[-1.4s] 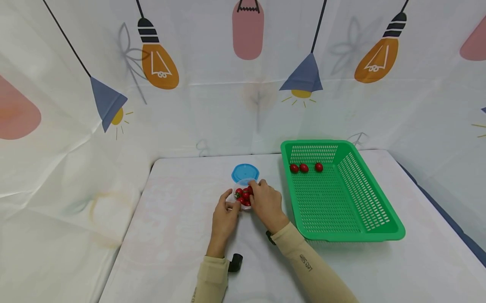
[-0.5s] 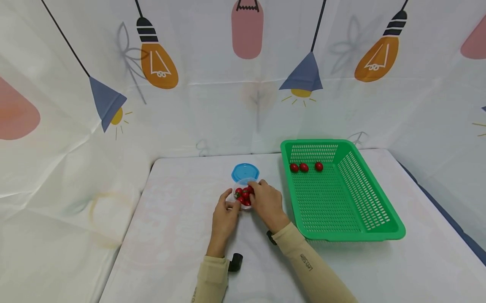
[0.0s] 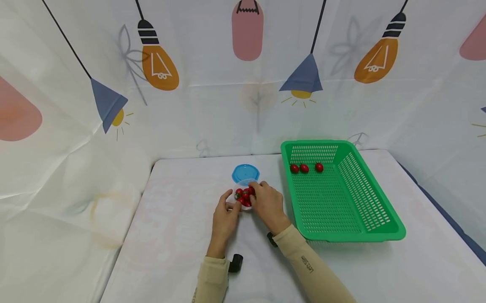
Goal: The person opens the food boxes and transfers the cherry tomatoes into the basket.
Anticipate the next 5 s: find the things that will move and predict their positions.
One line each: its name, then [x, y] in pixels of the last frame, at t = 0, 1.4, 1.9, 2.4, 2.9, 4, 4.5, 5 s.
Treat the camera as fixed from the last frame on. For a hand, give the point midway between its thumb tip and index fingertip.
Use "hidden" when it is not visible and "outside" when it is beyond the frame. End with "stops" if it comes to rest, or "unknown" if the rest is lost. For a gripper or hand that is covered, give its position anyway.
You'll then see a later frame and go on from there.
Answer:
red cherry tomato: [251, 191] [252, 192] [252, 192] [252, 192] [252, 192] [250, 191] [249, 191] [251, 180]
right hand: [251, 192] [254, 193] [254, 193] [252, 193] [253, 193] [250, 193] [249, 193] [248, 181]

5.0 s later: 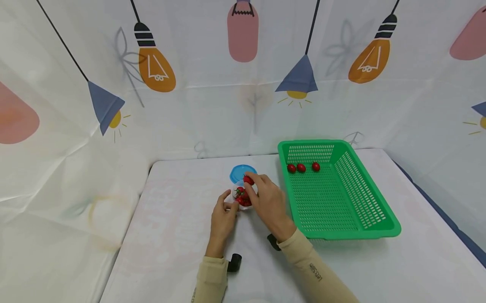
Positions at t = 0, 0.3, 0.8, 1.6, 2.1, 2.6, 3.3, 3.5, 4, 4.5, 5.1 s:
red cherry tomato: [248, 180] [249, 175] [250, 172] [262, 157] [278, 146] [294, 141] [305, 145] [306, 147] [309, 156] [309, 160] [310, 164]
right hand: [245, 181] [246, 177] [247, 173] [260, 157] [278, 145] [293, 141] [305, 145] [306, 148] [309, 158] [310, 162] [310, 166]

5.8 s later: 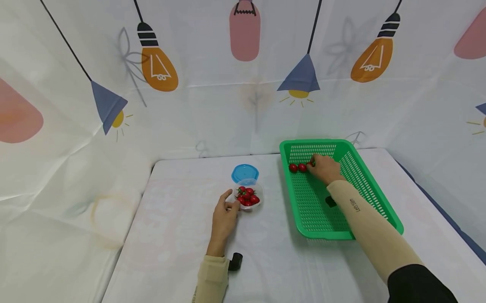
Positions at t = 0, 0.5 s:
right hand: [313, 165] [306, 157]

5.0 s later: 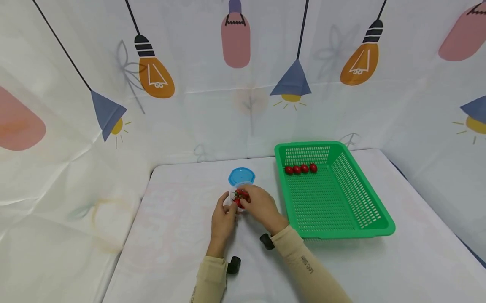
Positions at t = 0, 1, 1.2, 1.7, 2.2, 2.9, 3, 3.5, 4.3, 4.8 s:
red cherry tomato: hidden [242, 197] [242, 197] [243, 197] [242, 196] [241, 194] [242, 194] [239, 194] [245, 177] [259, 162]
right hand: [240, 197] [241, 200] [241, 200] [240, 199] [240, 198] [238, 195] [237, 195] [234, 195] [242, 178] [258, 163]

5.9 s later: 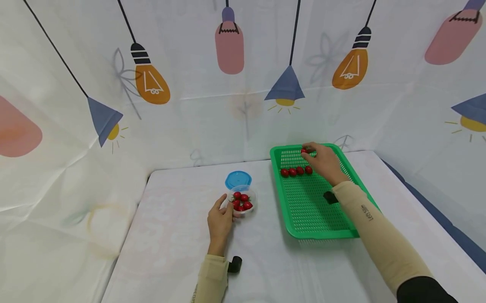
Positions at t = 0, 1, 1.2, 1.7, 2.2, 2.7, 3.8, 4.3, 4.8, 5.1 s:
red cherry tomato: [305, 152] [315, 165] [315, 166] [315, 169] stops
right hand: [304, 151] [316, 166] [316, 167] [316, 169] [316, 170] [316, 170] [317, 170] [318, 167] [310, 157] [300, 155]

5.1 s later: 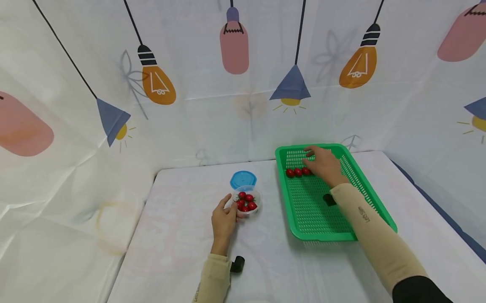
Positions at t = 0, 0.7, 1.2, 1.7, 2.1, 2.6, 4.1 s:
right hand: [306, 155] [286, 157] [272, 157] [256, 163] [248, 174] [236, 192] [238, 207]

